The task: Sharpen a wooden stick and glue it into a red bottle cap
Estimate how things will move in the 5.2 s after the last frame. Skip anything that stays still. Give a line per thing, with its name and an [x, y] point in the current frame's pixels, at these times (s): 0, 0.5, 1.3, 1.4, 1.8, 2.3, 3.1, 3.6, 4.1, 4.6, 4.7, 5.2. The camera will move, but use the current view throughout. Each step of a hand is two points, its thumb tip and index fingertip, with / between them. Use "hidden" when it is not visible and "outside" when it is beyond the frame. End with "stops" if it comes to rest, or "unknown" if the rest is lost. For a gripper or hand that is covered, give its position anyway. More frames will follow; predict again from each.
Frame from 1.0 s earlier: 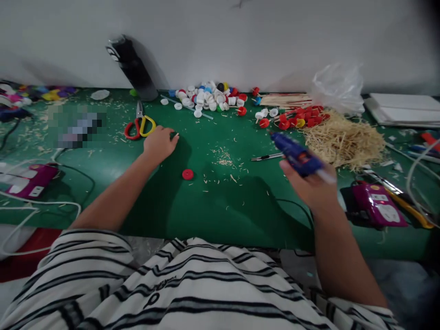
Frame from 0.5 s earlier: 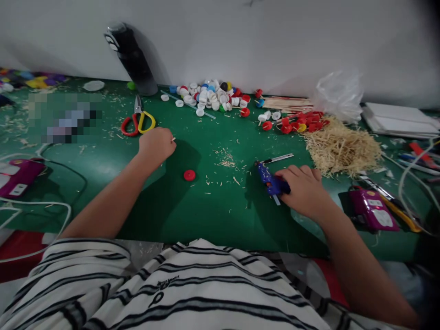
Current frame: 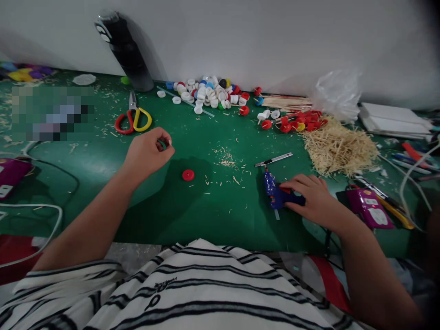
blue hot glue gun: [277, 195] [289, 199] [286, 199] stops
short wooden stick: [174, 148] [180, 164] [185, 168] [188, 168] [195, 170] [193, 166] [202, 177] [199, 178] [201, 180] [199, 182] stops
red bottle cap: [188, 175] [188, 175] [188, 175] [188, 175] [188, 175] [200, 168] [206, 176] [204, 175] [205, 178] [204, 181] stops
left hand: [170, 149]/[169, 146] [178, 164]/[179, 166] [186, 169]/[188, 170] [188, 168]/[189, 171] [193, 171]/[197, 172] [193, 167]/[196, 169] [202, 184]/[206, 182] [202, 184]/[205, 183] [206, 185]/[207, 187] [204, 185]/[207, 185] [205, 187]/[207, 188] [205, 189]/[207, 190]
right hand: [286, 200]/[279, 189] [300, 200]/[294, 186] [250, 188]/[242, 180] [238, 188]/[231, 177] [209, 190]/[207, 170] [200, 175]/[201, 168] [207, 190]/[216, 174] [211, 190]/[214, 170] [210, 193]/[217, 178] [211, 195]/[218, 180] [210, 197]/[218, 183] [211, 198]/[217, 180]

